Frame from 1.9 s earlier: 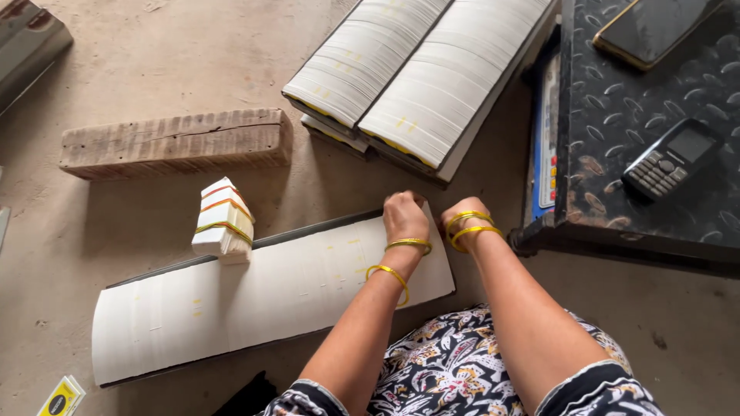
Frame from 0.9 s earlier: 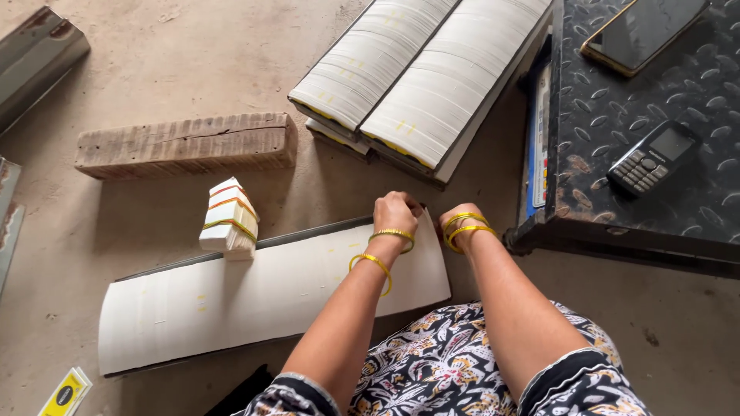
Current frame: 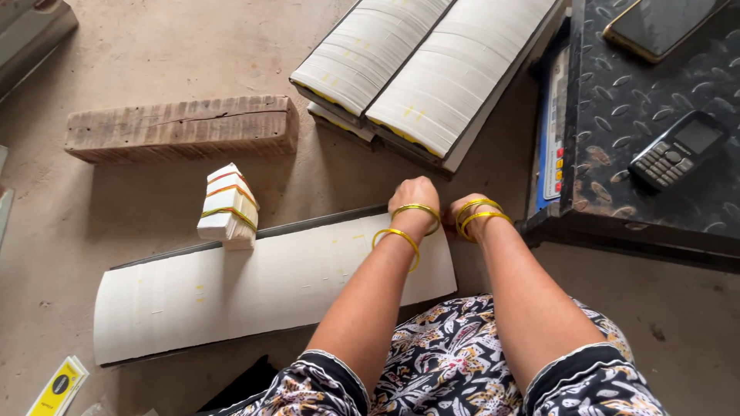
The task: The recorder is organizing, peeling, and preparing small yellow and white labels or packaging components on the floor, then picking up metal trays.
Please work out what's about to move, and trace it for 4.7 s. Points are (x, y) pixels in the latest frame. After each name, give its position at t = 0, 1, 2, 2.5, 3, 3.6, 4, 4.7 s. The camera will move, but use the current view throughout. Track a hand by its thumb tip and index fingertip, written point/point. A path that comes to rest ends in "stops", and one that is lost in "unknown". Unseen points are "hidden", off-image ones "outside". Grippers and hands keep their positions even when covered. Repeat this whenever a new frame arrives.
rubber-banded paper bundle: (229, 206) (229, 206) (230, 199) (436, 196) (473, 259) (208, 196) (257, 181) (257, 181)
left hand: (423, 193)/(423, 194) (415, 198)/(419, 186) (256, 195)/(216, 181) (451, 225)/(448, 182) (472, 287)/(484, 253) (267, 201)/(241, 172) (418, 239)/(415, 212) (110, 285)/(101, 305)
right hand: (449, 222)/(449, 219) (447, 220)/(452, 223) (448, 210)/(452, 212) (538, 122)/(515, 118) (618, 74)/(592, 74) (440, 227)/(449, 223) (445, 222)/(455, 223) (436, 237)/(468, 224)

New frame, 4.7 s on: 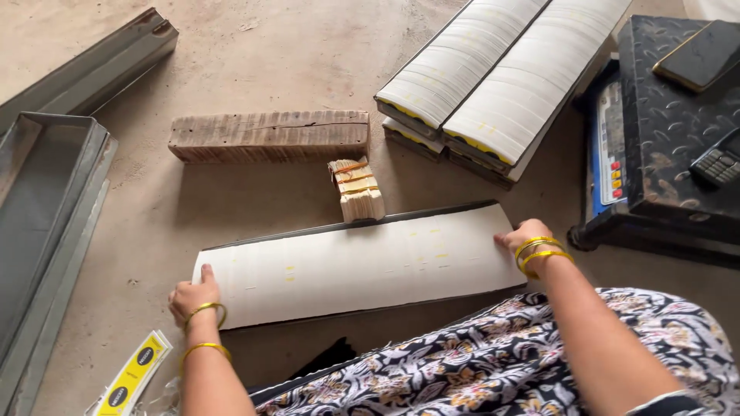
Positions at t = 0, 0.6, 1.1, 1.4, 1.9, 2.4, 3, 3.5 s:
metal tray filled with white paper blanks: (356, 268) (286, 250) (299, 251) (313, 268) (333, 274) (348, 260) (354, 250) (369, 252)
left hand: (207, 266)/(193, 285) (109, 311)/(94, 315) (120, 300)/(118, 304) (155, 286)/(140, 298) (268, 259)/(242, 236) (502, 228)/(479, 177) (470, 228)/(448, 191) outside
right hand: (495, 238)/(520, 230) (445, 237)/(460, 216) (466, 248)/(486, 215) (472, 259)/(491, 225) (506, 234)/(500, 239) (495, 236)/(496, 233) (484, 220)/(487, 227) (493, 223)/(495, 222)

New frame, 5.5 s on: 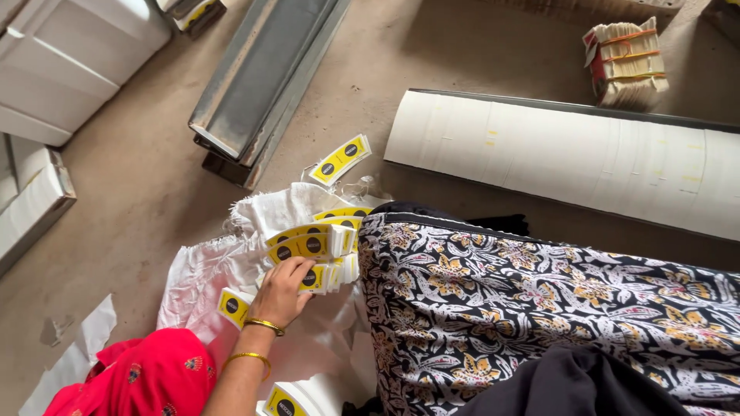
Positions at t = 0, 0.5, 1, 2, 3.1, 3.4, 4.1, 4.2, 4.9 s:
small stack of yellow and white labels: (312, 277) (313, 277) (375, 269) (471, 301) (471, 298) (479, 288) (471, 292) (466, 296) (461, 288)
yellow label with black circles: hidden hidden hidden hidden hidden hidden (468, 265) (458, 269) (290, 296)
left hand: (310, 298)/(312, 262) (306, 285)/(316, 259) (372, 275)/(383, 250) (464, 315)/(458, 283) (460, 309)/(462, 276) (463, 310)/(467, 276) (441, 289)/(451, 255) (413, 282)/(424, 256) (288, 283)/(283, 270)

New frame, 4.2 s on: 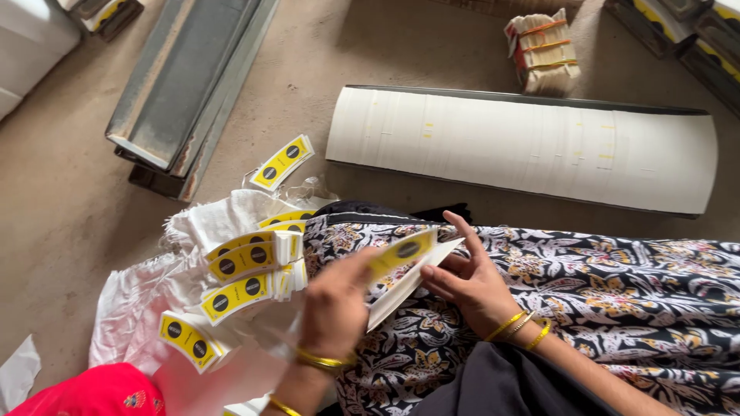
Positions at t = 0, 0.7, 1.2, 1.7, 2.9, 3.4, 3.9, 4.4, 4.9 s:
small stack of yellow and white labels: (412, 281) (409, 273) (541, 351) outside outside outside outside outside outside
yellow label with black circles: (400, 254) (235, 297) (232, 334) (232, 334) hidden hidden hidden hidden hidden
left hand: (357, 271)/(367, 244) (233, 284)/(226, 271) (473, 352)/(509, 337) outside outside outside outside outside outside
right hand: (431, 270)/(437, 226) (436, 267)/(438, 264) (563, 361)/(587, 343) outside outside outside outside outside outside

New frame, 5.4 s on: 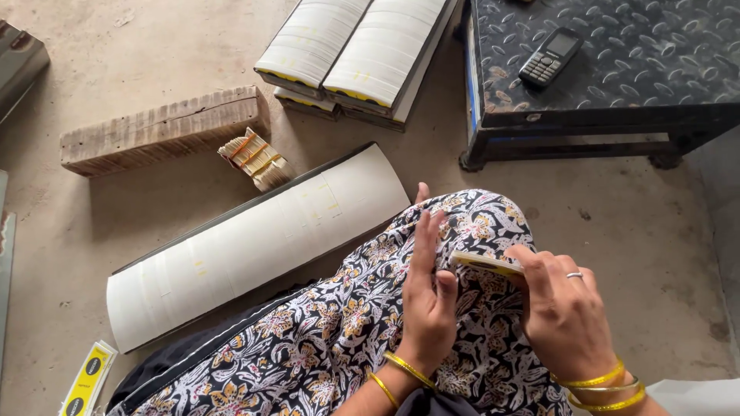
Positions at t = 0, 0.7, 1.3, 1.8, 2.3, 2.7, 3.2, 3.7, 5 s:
small stack of yellow and white labels: (494, 266) (493, 263) (387, 135) (383, 143) (386, 152) (392, 162) (393, 159) (391, 167) (387, 155)
left hand: (462, 279)/(436, 215) (474, 258)/(485, 252) (376, 142)/(354, 106) (385, 148)/(342, 101) (387, 148)/(339, 102) (389, 149)/(342, 103) (389, 149)/(343, 104) (388, 148)/(344, 104) (382, 151)/(331, 107)
right hand: (521, 284)/(515, 249) (514, 273)/(502, 247) (384, 119)/(390, 112) (388, 134)/(389, 131) (387, 142)/(389, 135) (386, 147)/(388, 145) (377, 140)/(385, 145) (382, 158)/(380, 154) (401, 180)/(406, 167)

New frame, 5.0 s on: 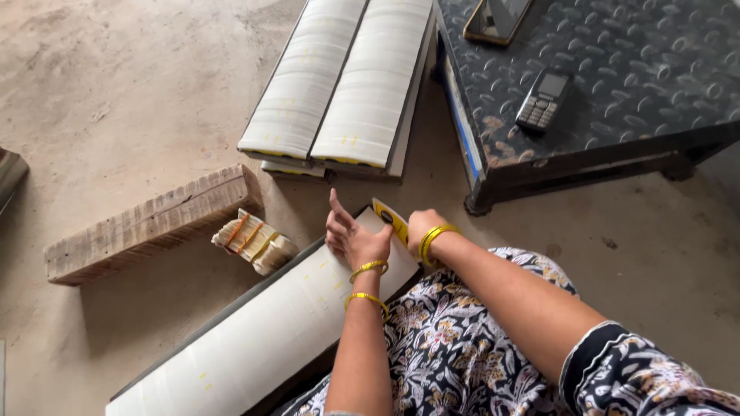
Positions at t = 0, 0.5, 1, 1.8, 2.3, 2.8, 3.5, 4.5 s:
right hand: (416, 252)/(417, 234) (412, 249)/(414, 239) (382, 206)/(385, 202) (405, 233)/(405, 220) (413, 249)/(414, 239) (411, 252)/(413, 244) (393, 226)/(401, 220) (397, 241)/(403, 238)

